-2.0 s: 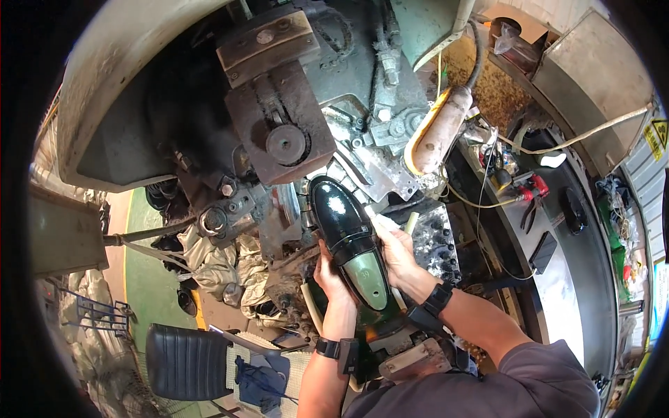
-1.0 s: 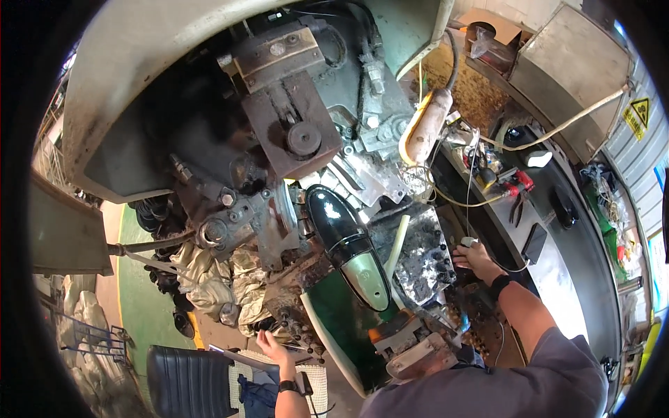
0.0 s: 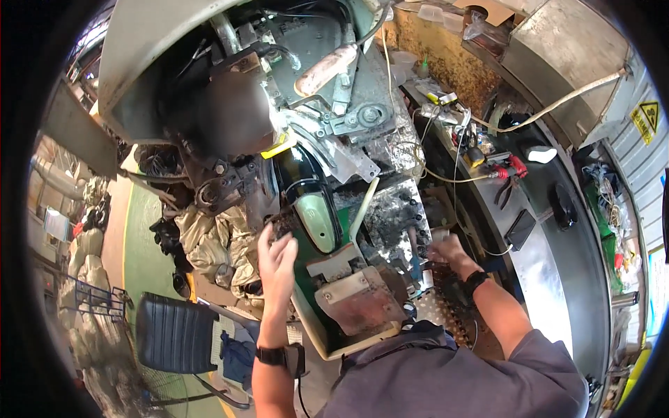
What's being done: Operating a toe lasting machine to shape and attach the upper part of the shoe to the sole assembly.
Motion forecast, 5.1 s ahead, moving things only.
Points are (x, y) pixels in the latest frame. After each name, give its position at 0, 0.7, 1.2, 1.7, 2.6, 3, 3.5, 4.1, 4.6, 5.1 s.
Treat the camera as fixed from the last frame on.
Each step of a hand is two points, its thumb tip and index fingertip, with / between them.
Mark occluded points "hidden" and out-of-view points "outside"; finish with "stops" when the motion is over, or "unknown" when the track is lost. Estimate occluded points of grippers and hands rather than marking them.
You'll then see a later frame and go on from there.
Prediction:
glossy black shoe on green last: (307, 201) (307, 200) (307, 201) (307, 200) (308, 203) (310, 207) (310, 201) (376, 277) (512, 307) (577, 386)
left hand: (292, 244)/(272, 227) (336, 223)/(284, 196) (333, 222)/(282, 197) (333, 222)/(282, 197) (328, 218)/(285, 200) (326, 221)/(285, 199) (283, 228)/(290, 219) (369, 258)/(351, 221) (494, 280)/(494, 280) (475, 276)/(471, 271)
right hand: (430, 245)/(431, 247) (379, 213)/(384, 213) (379, 213)/(383, 212) (380, 212)/(384, 213) (385, 210)/(390, 210) (388, 209)/(395, 213) (313, 244)/(329, 209) (403, 336)/(416, 292) (541, 326)/(533, 315) (579, 345)/(577, 342)

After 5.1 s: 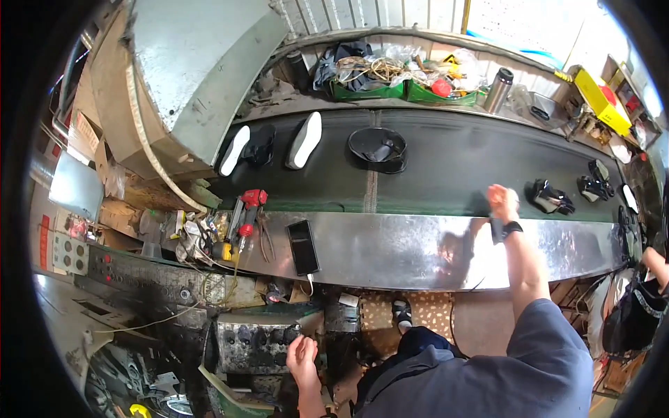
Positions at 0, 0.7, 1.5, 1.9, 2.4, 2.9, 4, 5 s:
black leather shoe upper: (377, 149) (396, 172) (460, 273) (470, 254) (433, 257) (403, 285) (402, 248) (392, 268)
green shoe last with white insole: (304, 140) (304, 140) (314, 149) (390, 215) (408, 224) (408, 224) (412, 271) (411, 289)
left hand: (309, 341)/(306, 338) (328, 249)/(325, 242) (310, 175)/(297, 151) (389, 257)/(409, 250) (437, 235)/(456, 242) (392, 246)/(402, 263) (391, 209)/(389, 218) (379, 233)/(368, 231)
right hand: (502, 187)/(497, 186) (429, 172)/(438, 171) (484, 313)/(487, 296) (492, 280)/(493, 266) (448, 281)/(448, 257) (425, 339)/(431, 303) (412, 307)/(416, 284) (412, 309)/(428, 272)

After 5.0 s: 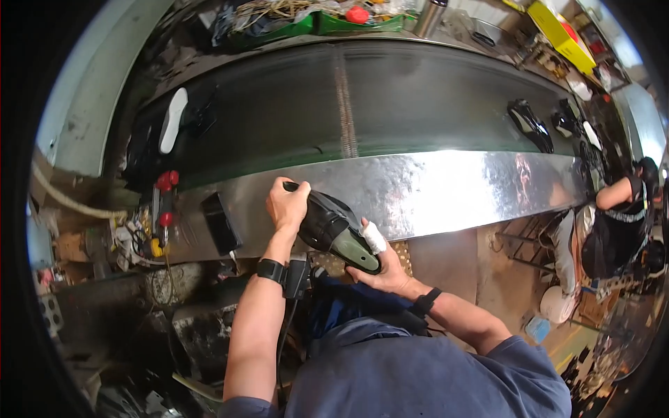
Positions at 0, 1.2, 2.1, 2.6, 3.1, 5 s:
black leather shoe upper: (326, 222) outside outside stops
green shoe last with white insole: (350, 246) outside outside (207, 417) outside outside
left hand: (303, 185)/(292, 183) outside outside/(195, 415) outside/(198, 412) outside/(195, 412) outside
right hand: (354, 270)/(366, 225) outside/(186, 417) (178, 408)/(177, 404) (178, 406)/(178, 402) (177, 409)/(179, 407) (178, 328)/(180, 320)

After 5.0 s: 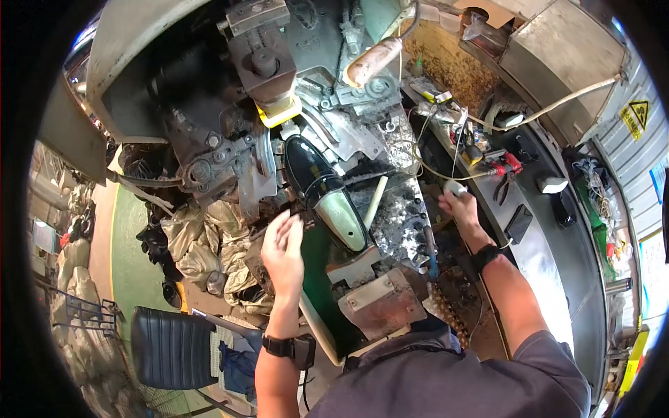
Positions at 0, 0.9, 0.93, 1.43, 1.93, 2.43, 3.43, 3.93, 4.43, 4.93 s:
black leather shoe upper: (316, 181) (320, 190) (321, 190) (322, 191) (328, 191) (326, 189) (326, 191) (338, 194) (393, 265) (553, 313)
green shoe last with white insole: (338, 214) (329, 211) (329, 211) (328, 212) (333, 213) (334, 210) (344, 215) (353, 215) (441, 293) (554, 318)
left hand: (298, 224)/(289, 212) (357, 216)/(304, 191) (358, 217)/(304, 192) (354, 216)/(303, 194) (353, 215)/(314, 189) (353, 214)/(325, 185) (337, 218)/(309, 196) (334, 223)/(320, 208) (356, 216)/(367, 212) (499, 270)/(496, 269)
right hand: (446, 192)/(444, 192) (388, 213)/(391, 211) (388, 213)/(391, 211) (388, 214)/(392, 217) (390, 214)/(394, 216) (388, 211)/(392, 213) (358, 228)/(369, 199) (348, 235)/(357, 195) (432, 321)/(459, 269) (557, 327)/(552, 320)

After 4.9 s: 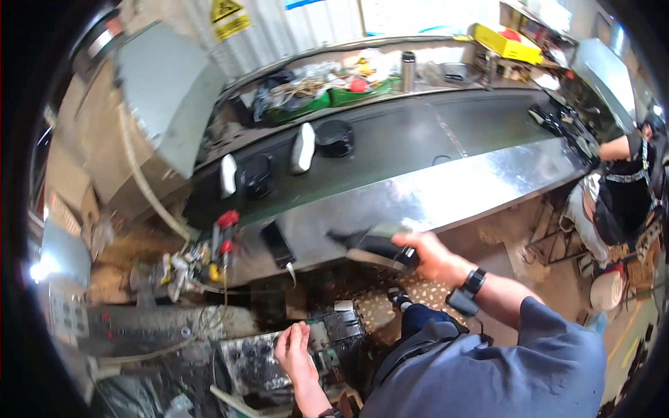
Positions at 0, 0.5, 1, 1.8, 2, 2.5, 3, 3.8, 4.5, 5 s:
black leather shoe upper: (374, 247) (502, 105) stops
green shoe last with white insole: (389, 233) (504, 108) stops
black leather shoe upper: (334, 138) (334, 138) (342, 136) (419, 211) (424, 205) (404, 177) (344, 214) (336, 214) (346, 195) (380, 229)
green shoe last with white insole: (303, 147) (303, 147) (303, 147) (320, 149) (332, 163) (379, 202) (357, 182) stops
left hand: (292, 327)/(295, 325) (305, 303)/(299, 303) (301, 283)/(295, 281) (320, 170)/(307, 151) (322, 184)/(328, 165) (395, 201)/(396, 193) (321, 164)/(338, 166) (311, 174)/(339, 175) (319, 167)/(347, 169) (355, 196)/(361, 200)
right hand: (399, 236)/(391, 236) (439, 137)/(437, 141) (351, 137)/(364, 146) (431, 236)/(438, 222) (432, 227)/(441, 211) (413, 193)/(416, 176) (376, 220)/(394, 203) (357, 218)/(367, 205) (366, 176)/(362, 168) (412, 267)/(415, 262)

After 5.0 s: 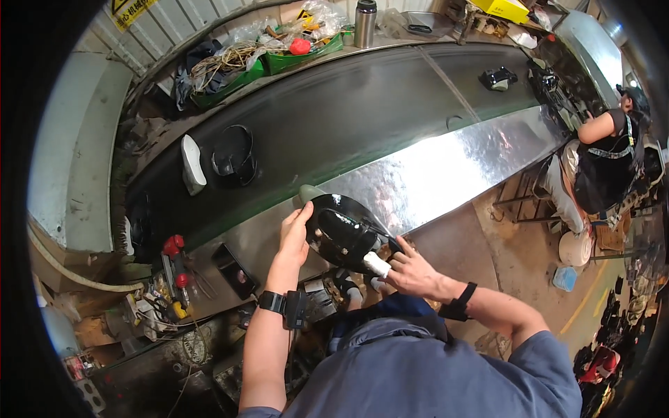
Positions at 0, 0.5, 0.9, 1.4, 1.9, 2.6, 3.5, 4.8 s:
black leather shoe upper: (345, 232) (336, 216) (344, 234) (299, 276) outside outside outside outside
green shoe last with white insole: (311, 194) (360, 235) (369, 244) (329, 298) outside outside outside outside
left hand: (310, 204)/(318, 205) (301, 190)/(299, 196) (328, 209)/(308, 211) (263, 254)/(256, 259) outside outside outside outside
right hand: (390, 278)/(392, 273) (360, 266)/(372, 218) (378, 273)/(373, 235) (349, 293)/(333, 244) outside outside outside outside

